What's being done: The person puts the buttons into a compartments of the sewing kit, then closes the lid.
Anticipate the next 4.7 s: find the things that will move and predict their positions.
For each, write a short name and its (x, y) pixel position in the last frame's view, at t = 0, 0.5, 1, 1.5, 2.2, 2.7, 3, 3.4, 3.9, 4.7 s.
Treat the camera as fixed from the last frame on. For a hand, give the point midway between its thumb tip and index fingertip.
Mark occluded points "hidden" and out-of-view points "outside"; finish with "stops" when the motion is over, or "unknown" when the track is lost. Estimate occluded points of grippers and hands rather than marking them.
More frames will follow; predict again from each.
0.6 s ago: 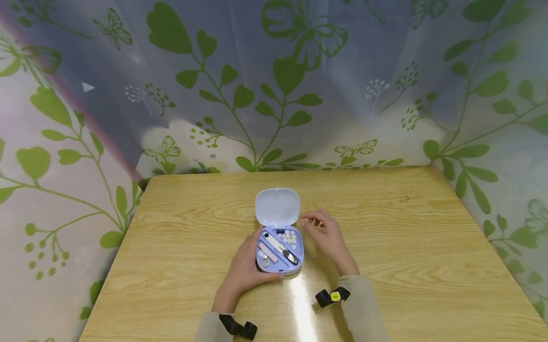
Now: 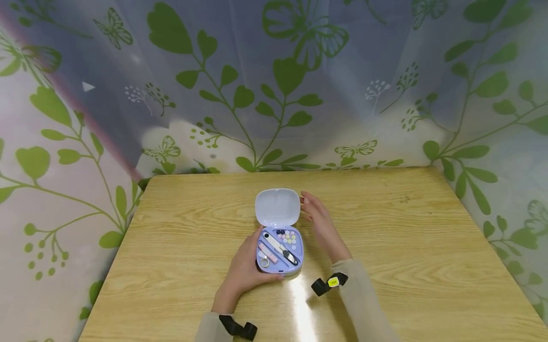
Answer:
pale lavender hinged sewing kit lid: (277, 206) (278, 208) (277, 212) (278, 220) (278, 235) (279, 245) stops
right hand: (302, 195) (296, 193) (293, 201) (294, 214) (296, 231) (297, 242) (296, 245) stops

